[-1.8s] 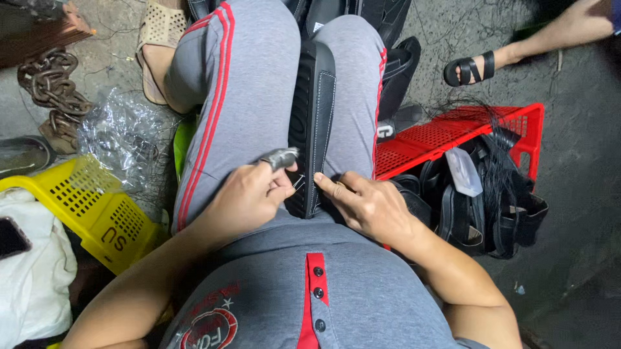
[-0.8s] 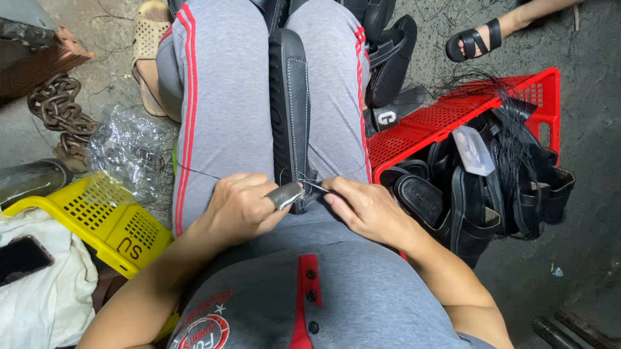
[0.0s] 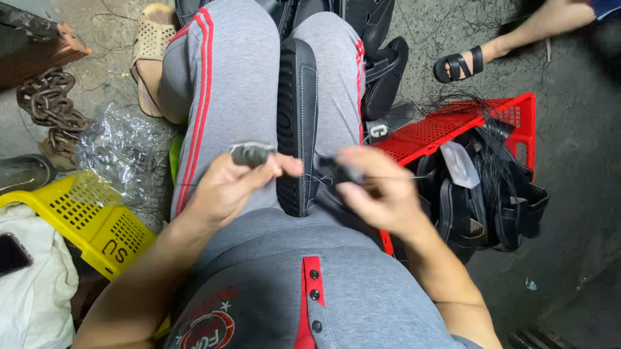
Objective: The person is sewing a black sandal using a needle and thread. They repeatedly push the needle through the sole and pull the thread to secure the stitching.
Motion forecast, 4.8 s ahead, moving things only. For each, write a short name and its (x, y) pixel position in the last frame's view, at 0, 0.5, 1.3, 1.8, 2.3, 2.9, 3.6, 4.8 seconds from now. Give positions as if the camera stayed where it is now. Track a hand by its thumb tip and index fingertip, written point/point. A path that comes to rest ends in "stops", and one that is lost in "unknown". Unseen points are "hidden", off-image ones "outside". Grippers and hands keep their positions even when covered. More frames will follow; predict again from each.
wooden-handled sewing awl: (347, 173) (340, 169) (335, 172) (336, 171) (318, 167) (320, 169) (349, 194) (548, 190)
black sewing thread: (318, 178) (312, 124) (214, 92) (214, 92) (214, 92) (282, 170) (311, 167) (332, 171)
left hand: (273, 167)/(284, 175) (340, 9)/(335, 28) (294, 195)/(288, 116) (301, 196)/(294, 117) (294, 189)/(290, 138) (276, 166)/(269, 179) (279, 167)/(281, 159) (278, 196)/(283, 185)
right hand: (342, 185)/(342, 161) (318, 183)/(319, 184) (335, 184)/(314, 164) (340, 190)/(315, 161) (312, 182)/(301, 163) (320, 179)/(304, 168) (349, 197)/(331, 188) (578, 192)/(601, 157)

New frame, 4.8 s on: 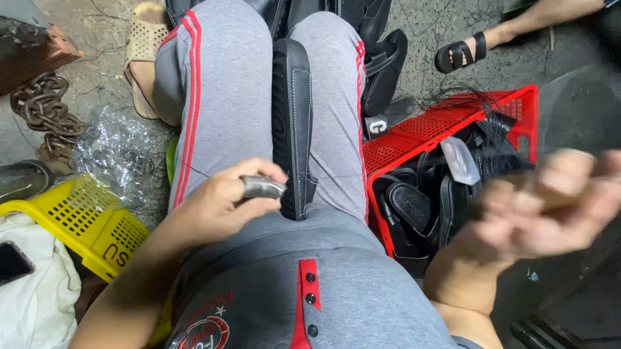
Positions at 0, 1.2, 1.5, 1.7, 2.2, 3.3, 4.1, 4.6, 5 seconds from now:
wooden-handled sewing awl: (553, 194) (333, 169) (330, 168) (332, 167) (316, 165) (352, 186) (329, 186) (590, 175) (329, 198)
black sewing thread: (330, 177) (326, 147) (326, 147) (326, 147) (326, 147) (300, 165) (307, 176) (432, 159) (299, 159)
left hand: (275, 204)/(281, 192) (278, 160)/(267, 98) (286, 196)/(281, 111) (293, 194)/(279, 127) (291, 195)/(284, 116) (267, 155)/(253, 167) (296, 198)/(269, 208) (257, 206)/(250, 206) (284, 105)/(288, 122)
right hand: (584, 196)/(610, 161) (331, 186)/(310, 163) (330, 182)/(307, 161) (339, 192)/(308, 159) (309, 180)/(297, 159) (358, 191)/(333, 160) (328, 196)/(325, 192) outside (322, 203)/(317, 200)

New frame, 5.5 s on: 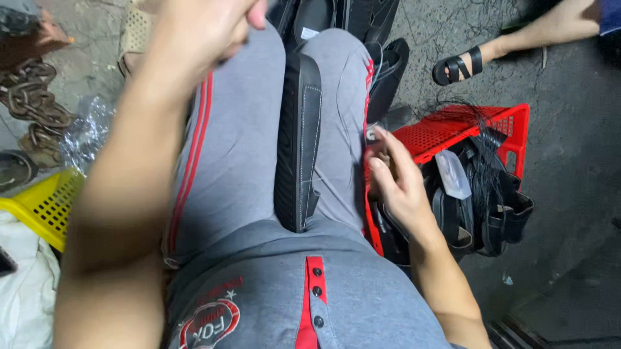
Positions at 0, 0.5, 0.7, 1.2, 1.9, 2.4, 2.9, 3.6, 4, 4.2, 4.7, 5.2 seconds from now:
black sandal: (298, 142) (299, 147) (298, 148) (300, 147) (302, 155) stops
wooden-handled sewing awl: (383, 158) (334, 183) (335, 181) (335, 179) (326, 190) (328, 184) (352, 210) (335, 205) (334, 208) (330, 202) (567, 229) (329, 206)
black sewing thread: (340, 111) (340, 114) (340, 114) (340, 114) (344, 143) (290, 185) (315, 186) (317, 190) (312, 190) (315, 188) (412, 192) (309, 166)
left hand: (259, 9)/(243, 20) (289, 211)/(284, 132) (290, 211)/(287, 129) (298, 209)/(288, 141) (283, 222)/(287, 218) (286, 191)/(279, 193) (284, 165)/(255, 180) (306, 217)/(275, 222) (304, 225)/(276, 226) (295, 229)/(272, 224) (260, 206)/(230, 217) (293, 115)/(294, 131)
right hand: (368, 167)/(364, 139) (332, 198)/(314, 176) (333, 197)/(312, 177) (340, 198)/(313, 173) (322, 202)/(306, 188) (327, 197)/(310, 183) (351, 216)/(334, 203) (330, 214)/(322, 204) (333, 216)/(327, 205) (329, 210)/(324, 198) (565, 232)/(549, 224) (320, 210)/(317, 206)

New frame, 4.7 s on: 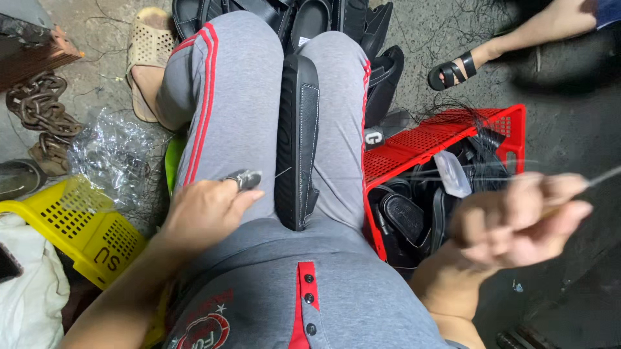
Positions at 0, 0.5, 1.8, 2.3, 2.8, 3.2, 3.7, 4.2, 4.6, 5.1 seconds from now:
wooden-handled sewing awl: (558, 207) (327, 195) (335, 168) (327, 165) (322, 178) (329, 179) (330, 169) (351, 194) (353, 182) (341, 181)
black sewing thread: (408, 178) (307, 154) (331, 122) (331, 122) (284, 178) (298, 173) (296, 165) (318, 169) (329, 173) (320, 179)
left hand: (260, 197)/(231, 209) (291, 100)/(291, 116) (293, 196)/(285, 126) (296, 193)/(286, 134) (267, 191)/(254, 199) (293, 191)/(296, 192) (293, 169)/(288, 169) (279, 141)/(265, 154) (314, 176)/(288, 188) (293, 197)/(272, 203)
right hand: (557, 209)/(541, 203) (319, 199)/(316, 195) (333, 184)/(313, 161) (327, 179)/(309, 157) (319, 189)/(303, 173) (328, 187)/(312, 175) (328, 180)/(310, 164) (352, 203)/(337, 188) (349, 194)/(345, 178) (342, 188)/(334, 179)

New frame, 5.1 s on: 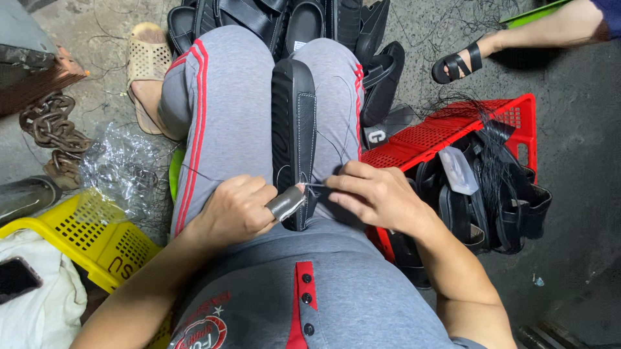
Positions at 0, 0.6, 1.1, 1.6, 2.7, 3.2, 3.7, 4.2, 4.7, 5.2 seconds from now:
wooden-handled sewing awl: (332, 188) (327, 181) (329, 174) (333, 174) (312, 168) (315, 170) (342, 171) (343, 184) (331, 184) (552, 183)
black sewing thread: (310, 187) (303, 182) (301, 126) (279, 161) (279, 161) (277, 167) (298, 168) (319, 177) (310, 174) (389, 171)
left hand: (285, 206)/(265, 213) (262, 174)/(271, 168) (305, 5)/(312, 30) (257, 140)/(227, 98) (289, 195)/(279, 117) (277, 184)/(278, 186) (280, 165)/(268, 171) (302, 174)/(279, 188) (288, 181)/(258, 198) (257, 189)/(245, 199)
right hand: (333, 195)/(325, 186) (326, 190)/(326, 170) (306, 178)/(311, 182) (332, 186)/(313, 165) (310, 180)/(297, 161) (313, 179)/(296, 170) (348, 183)/(321, 166) (346, 193)/(334, 181) (331, 195)/(325, 184) (544, 190)/(519, 167)

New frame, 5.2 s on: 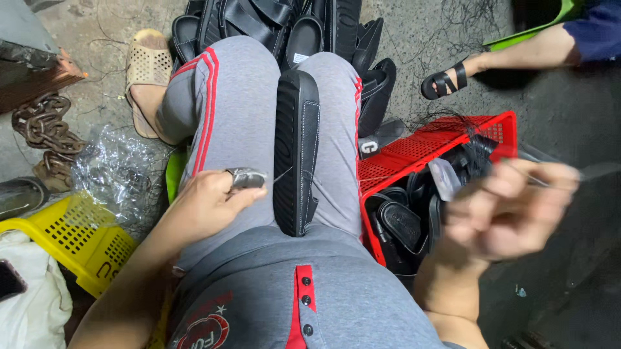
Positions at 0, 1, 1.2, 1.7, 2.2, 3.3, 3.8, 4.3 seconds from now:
wooden-handled sewing awl: (539, 189) (360, 148) (338, 172) (336, 169) (317, 161) (348, 166) (349, 191) (331, 186)
black sewing thread: (388, 177) (316, 172) (331, 142) (331, 142) (331, 142) (313, 167) (323, 180) (312, 180)
left hand: (263, 192)/(249, 202) (244, 11)/(235, 22) (257, 114)/(233, 96) (293, 195)/(290, 114) (296, 190)/(290, 105) (286, 167)/(268, 172) (306, 177)/(281, 188) (300, 191)/(275, 199)
right hand: (532, 196)/(509, 174) (354, 162)/(348, 136) (334, 187)/(320, 164) (336, 184)/(314, 163) (313, 174)/(304, 155) (361, 184)/(333, 165) (348, 196)/(335, 183) (326, 195)/(320, 185)

